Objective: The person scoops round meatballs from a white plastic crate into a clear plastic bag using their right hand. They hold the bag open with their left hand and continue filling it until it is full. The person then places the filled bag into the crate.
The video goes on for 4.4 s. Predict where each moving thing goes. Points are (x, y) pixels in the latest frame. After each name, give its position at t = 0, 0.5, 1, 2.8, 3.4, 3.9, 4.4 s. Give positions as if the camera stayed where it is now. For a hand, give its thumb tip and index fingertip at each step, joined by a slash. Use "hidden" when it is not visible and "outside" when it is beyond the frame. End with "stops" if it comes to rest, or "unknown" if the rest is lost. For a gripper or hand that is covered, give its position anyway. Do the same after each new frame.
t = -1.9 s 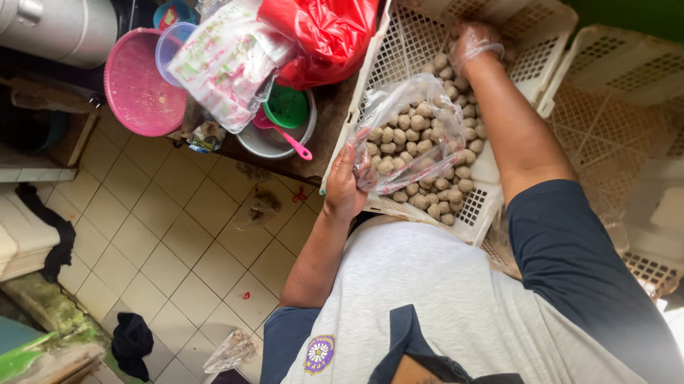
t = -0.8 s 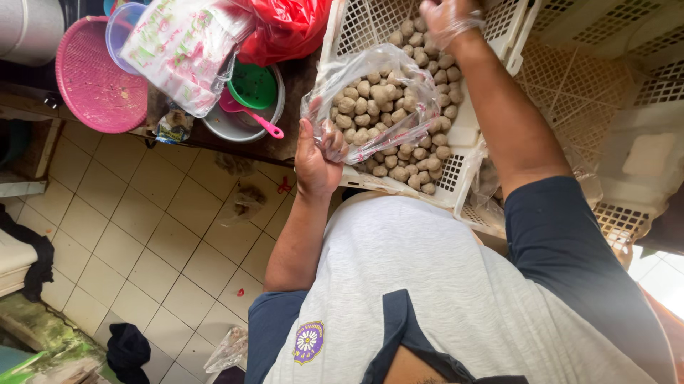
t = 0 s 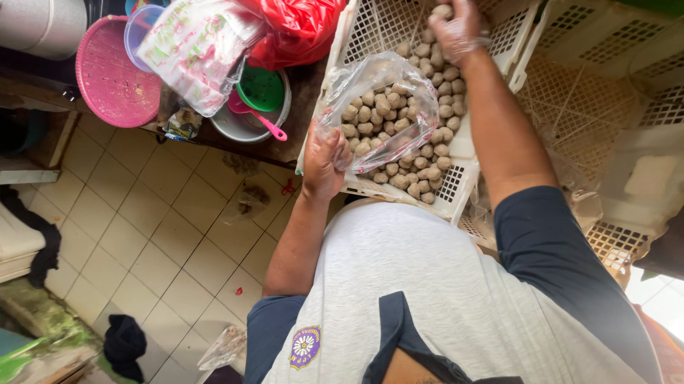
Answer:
round grey meatball: (441, 14) (435, 106) hidden hidden hidden hidden hidden
left hand: (334, 131)/(334, 109) (336, 125)/(347, 113) (327, 129)/(340, 127) (315, 123)/(332, 102) (317, 124)/(334, 103) stops
right hand: (433, 14)/outside (433, 116)/(421, 100) (419, 142)/(431, 144) (448, 31)/(446, 19) (413, 42)/(416, 22) (390, 65)/(377, 62) (421, 47)/(416, 30)

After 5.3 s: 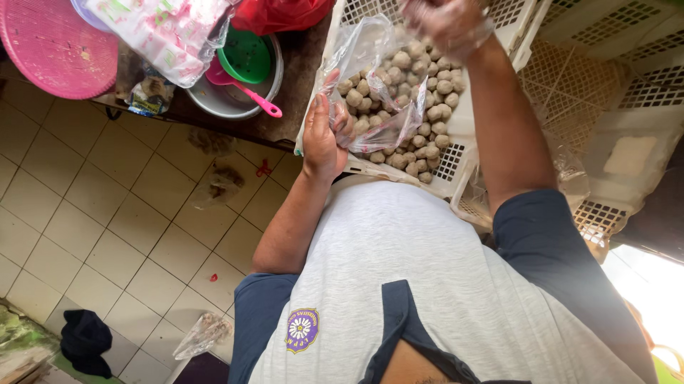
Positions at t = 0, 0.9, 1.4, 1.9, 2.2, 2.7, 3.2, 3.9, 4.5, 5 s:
right hand: (416, 38)/(398, 16) (466, 22)/(461, 13) (414, 23)/(413, 19) (423, 20)/(418, 17) (413, 71)/(401, 65) (422, 18)/(423, 16) (436, 23)/(439, 5) (398, 38)/(397, 37) outside (356, 117)/(347, 100)

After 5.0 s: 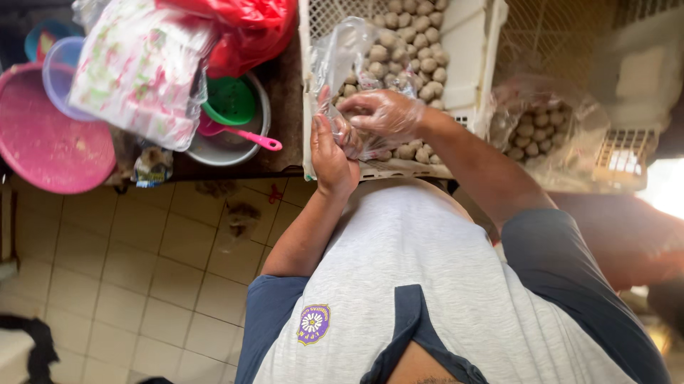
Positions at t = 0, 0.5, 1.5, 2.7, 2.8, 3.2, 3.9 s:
clear plastic bag: (366, 83) (376, 89) (370, 96) (373, 100) (372, 101) (356, 87) (363, 81)
left hand: (316, 114)/(325, 86) (315, 112)/(334, 109) (302, 116)/(323, 116) (310, 113)/(327, 97) (306, 113)/(322, 95) (297, 109)/(304, 86) (287, 109)/(293, 82)
right hand: (352, 123)/(337, 109) (401, 106)/(425, 56) (405, 95)/(405, 89) (391, 12)/(382, 15) (401, 39)/(391, 42) (344, 132)/(338, 118) (325, 126)/(313, 97)

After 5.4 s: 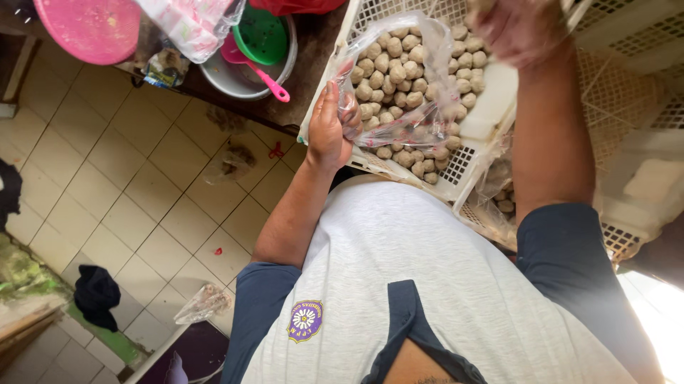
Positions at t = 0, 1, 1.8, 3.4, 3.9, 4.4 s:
left hand: (329, 84)/(349, 66) (341, 84)/(355, 90) (331, 80)/(347, 106) (344, 81)/(357, 98) (347, 83)/(359, 101) (340, 82)/(356, 95)
right hand: outside outside (501, 11)/outside (390, 100)/(392, 68) (479, 28)/(488, 15) (484, 11)/(484, 8)

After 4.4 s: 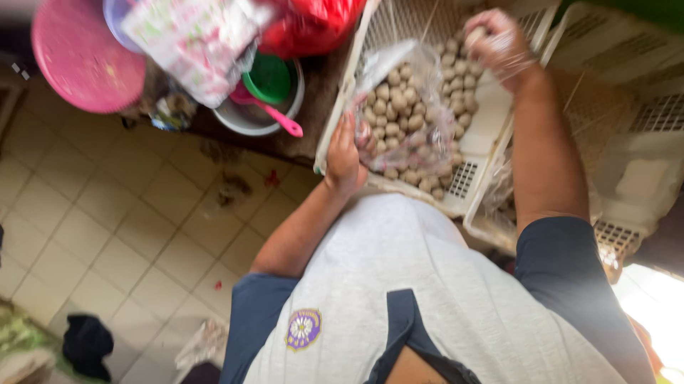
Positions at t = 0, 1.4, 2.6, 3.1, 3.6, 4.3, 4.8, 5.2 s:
left hand: (346, 114)/(361, 125) (342, 108)/(359, 121) (334, 110)/(351, 96) (332, 110)/(352, 122) (335, 110)/(350, 137) (350, 113)/(364, 126) (351, 117)/(365, 139) (340, 114)/(357, 139)
right hand: (470, 41)/(469, 38) (457, 91)/(455, 77) (459, 78)/(454, 65) (392, 142)/(385, 138) (443, 51)/(434, 40) (481, 73)/(460, 70) (439, 102)/(442, 77) (471, 107)/(469, 101)

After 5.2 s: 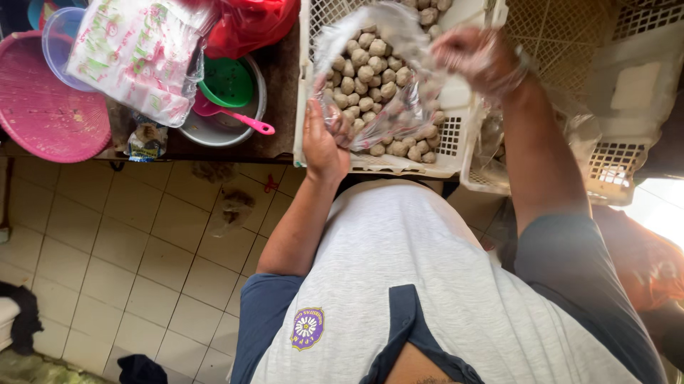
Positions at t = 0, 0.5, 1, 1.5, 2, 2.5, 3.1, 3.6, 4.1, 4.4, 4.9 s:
clear plastic bag: (374, 77) (366, 83) (362, 83) (359, 82) (366, 83) (364, 76) (370, 85) (361, 71) stops
left hand: (308, 101)/(332, 123) (293, 105)/(320, 125) (300, 100)/(322, 112) (306, 100)/(325, 114) (304, 100)/(325, 118) (314, 71)/(330, 57) (310, 103)/(326, 85) (305, 101)/(319, 77) (304, 100)/(318, 75) (307, 97)/(323, 73) (310, 96)/(323, 71)
right hand: (441, 58)/(437, 53) (421, 21)/(421, 11) (367, 89)/(351, 75) (374, 53)/(366, 52) (415, 31)/(416, 23) (375, 61)/(359, 53) (392, 44)/(386, 32) (431, 30)/(429, 25) (425, 62)/(414, 53) (403, 37)/(396, 19) (442, 47)/(450, 47)

